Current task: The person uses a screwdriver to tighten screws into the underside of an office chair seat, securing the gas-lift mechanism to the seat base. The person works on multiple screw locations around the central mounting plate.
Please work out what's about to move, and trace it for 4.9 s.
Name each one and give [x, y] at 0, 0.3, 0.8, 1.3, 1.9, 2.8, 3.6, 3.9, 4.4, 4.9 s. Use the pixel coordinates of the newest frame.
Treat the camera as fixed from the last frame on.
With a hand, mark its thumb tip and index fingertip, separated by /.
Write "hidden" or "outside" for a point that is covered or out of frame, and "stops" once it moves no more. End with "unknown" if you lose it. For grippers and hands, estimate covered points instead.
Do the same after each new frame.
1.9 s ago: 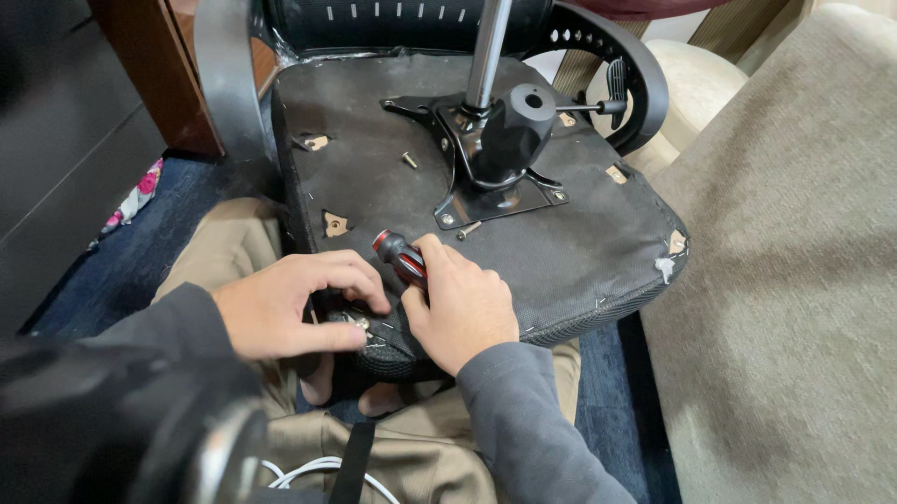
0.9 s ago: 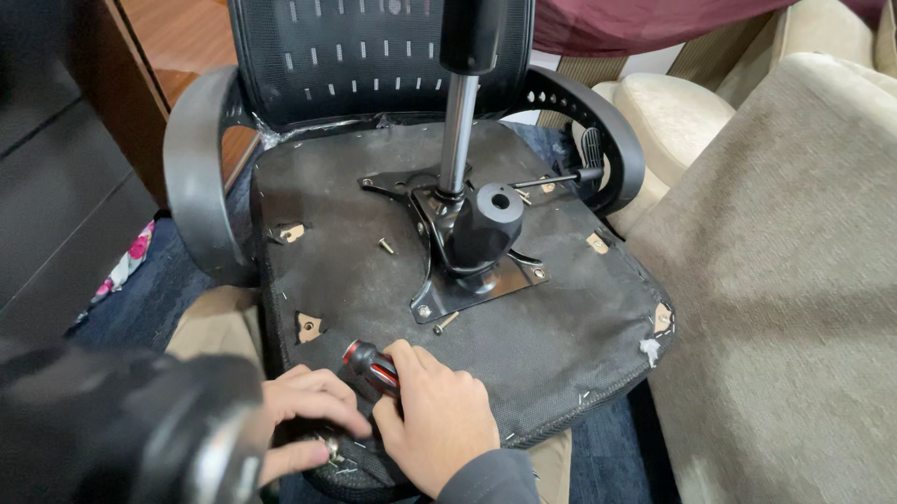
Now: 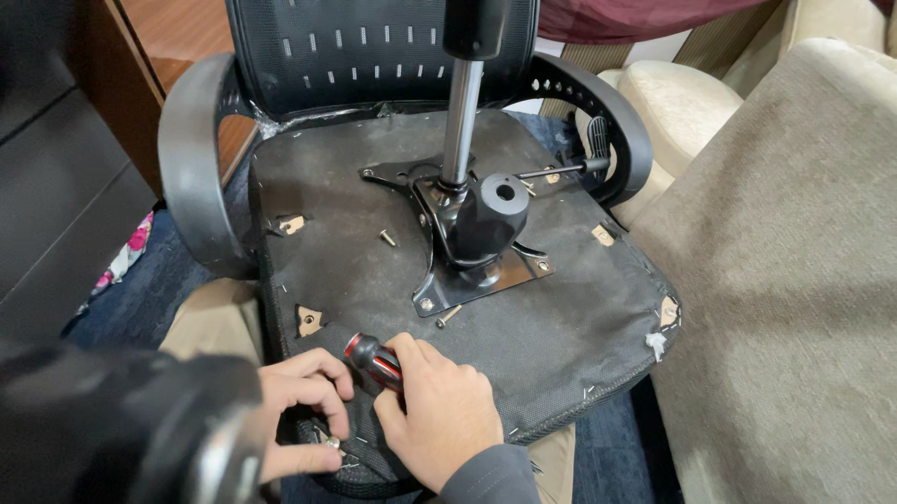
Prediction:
left hand: [329, 464]/[330, 439] [320, 454]/[348, 430] [317, 468]/[334, 430] [321, 449]/[340, 433] [324, 462]/[330, 420] [326, 444]/[340, 434] [310, 458]/[345, 414] [315, 449]/[351, 428] [326, 460]/[330, 429] [325, 446]/[347, 438]

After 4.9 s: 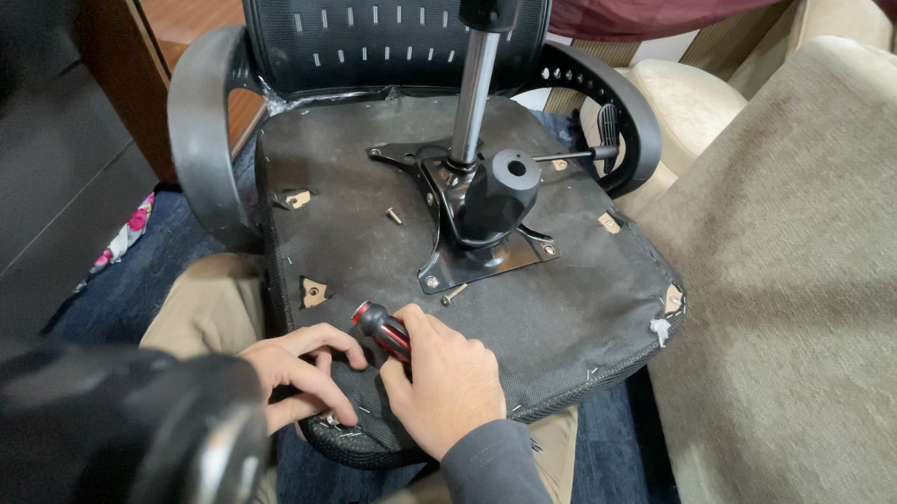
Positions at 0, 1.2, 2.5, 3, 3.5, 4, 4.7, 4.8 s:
red and black screwdriver: [398, 340] [397, 341] [399, 339] [396, 337] [397, 340] [398, 339] [461, 310] [453, 312]
left hand: [329, 418]/[350, 412] [319, 436]/[336, 406] [310, 422]/[346, 403] [328, 431]/[329, 402] [326, 426]/[326, 409] [324, 427]/[328, 406] [304, 410]/[329, 396] [308, 413]/[329, 400]
right hand: [390, 358]/[401, 334] [391, 357]/[402, 333] [389, 356]/[400, 329] [390, 354]/[401, 331] [389, 358]/[400, 331] [389, 356]/[400, 329] [428, 307]/[461, 314] [424, 300]/[439, 309]

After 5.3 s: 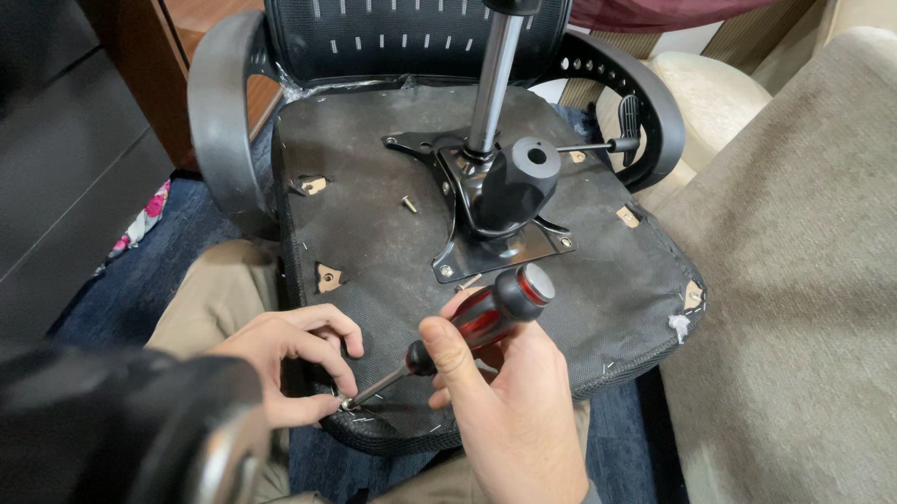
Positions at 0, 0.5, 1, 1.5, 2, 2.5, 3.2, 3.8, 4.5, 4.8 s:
red and black screwdriver: [448, 337] [430, 321] [433, 329] [432, 323] [385, 308] [403, 325] [420, 319] [411, 331] [397, 346] [389, 335]
left hand: [325, 410]/[343, 394] [332, 418]/[343, 396] [331, 408]/[347, 394] [337, 411]/[348, 392] [332, 414]/[348, 394] [331, 413]/[354, 394] [332, 391]/[356, 370] [334, 391]/[355, 375] [336, 395]/[354, 384] [339, 392]/[357, 376]
right hand: [429, 323]/[442, 314] [419, 349]/[431, 299] [398, 333]/[417, 304] [403, 343]/[425, 291] [347, 329]/[390, 289] [371, 348]/[407, 316] [378, 331]/[422, 299] [379, 360]/[405, 306] [375, 375]/[387, 319] [373, 369]/[385, 312]

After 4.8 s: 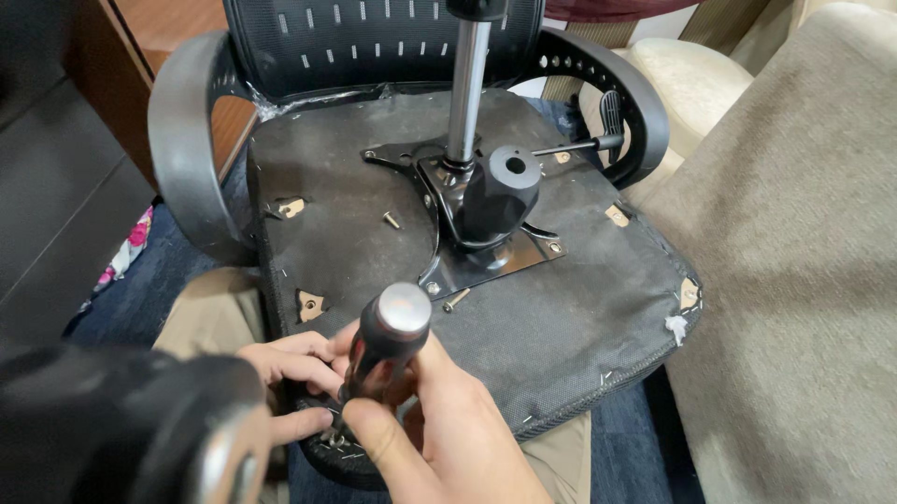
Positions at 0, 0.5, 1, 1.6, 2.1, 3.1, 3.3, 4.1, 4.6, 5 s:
red and black screwdriver: [367, 371] [362, 352] [380, 358] [388, 361] [375, 388] [371, 356] [375, 365] [357, 364] [371, 361] [396, 373]
silver screw: [334, 437] [340, 444] [341, 438] [339, 441] [338, 441] [336, 441] [335, 439] [305, 451] [310, 448] [313, 447]
left hand: [328, 423]/[346, 405] [332, 454]/[344, 433] [333, 450]/[345, 428] [330, 453]/[342, 428] [326, 454]/[344, 424] [326, 448]/[342, 424] [320, 440]/[347, 427] [321, 422]/[340, 402] [316, 419]/[343, 393] [319, 415]/[347, 395]
right hand: [351, 410]/[362, 346] [354, 401]/[356, 328] [364, 396]/[381, 320] [337, 393]/[382, 344] [327, 423]/[353, 350] [329, 398]/[356, 325] [343, 406]/[372, 354] [348, 404]/[356, 334] [355, 398]/[373, 341] [372, 407]/[401, 340]

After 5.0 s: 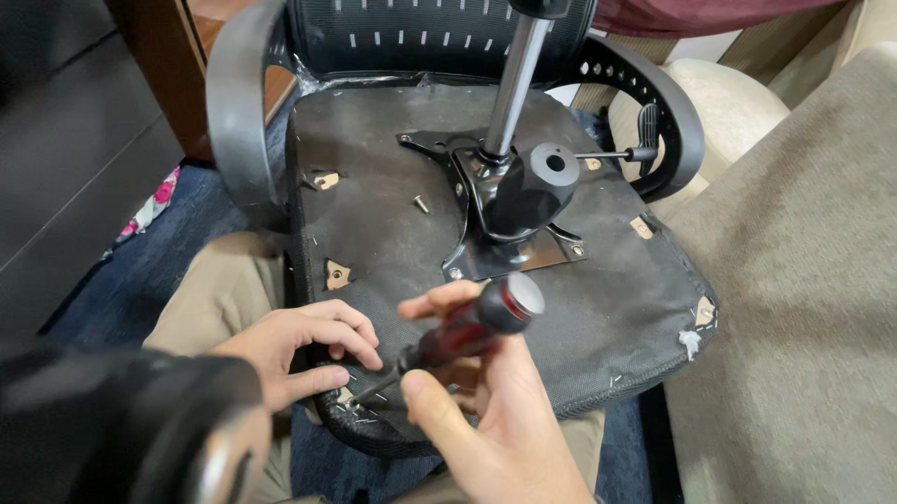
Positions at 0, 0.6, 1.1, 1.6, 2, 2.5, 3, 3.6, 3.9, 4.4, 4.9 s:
left hand: [341, 384]/[369, 368] [340, 386]/[365, 377] [339, 388]/[366, 378] [341, 383]/[367, 374] [343, 383]/[369, 372] [343, 383]/[369, 374] [345, 398]/[365, 390] [344, 382]/[367, 375] stops
right hand: [409, 376]/[439, 317] [380, 361]/[419, 325] [397, 375]/[432, 324] [398, 361]/[444, 313] [397, 364]/[442, 326] [405, 354]/[437, 314] [391, 369]/[428, 306] [398, 371]/[430, 319] [394, 369]/[421, 314] [388, 351]/[427, 307] [394, 361]/[416, 300]

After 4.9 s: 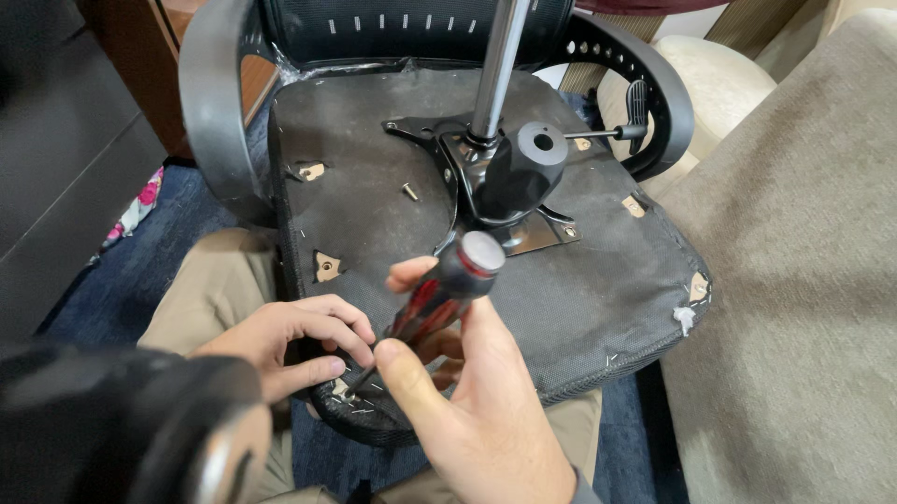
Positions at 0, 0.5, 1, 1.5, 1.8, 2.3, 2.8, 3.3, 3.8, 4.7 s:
red and black screwdriver: [413, 321] [423, 321] [410, 313] [432, 335] [413, 323] [386, 346] [401, 322] [422, 305] [417, 314] [419, 321]
right hand: [382, 348]/[404, 286] [393, 344]/[417, 281] [398, 343]/[416, 284] [380, 349]/[427, 315] [378, 343]/[414, 285] [346, 357]/[401, 304] [381, 352]/[414, 290] [417, 336]/[432, 260] [390, 345]/[413, 292] [380, 339]/[413, 296]

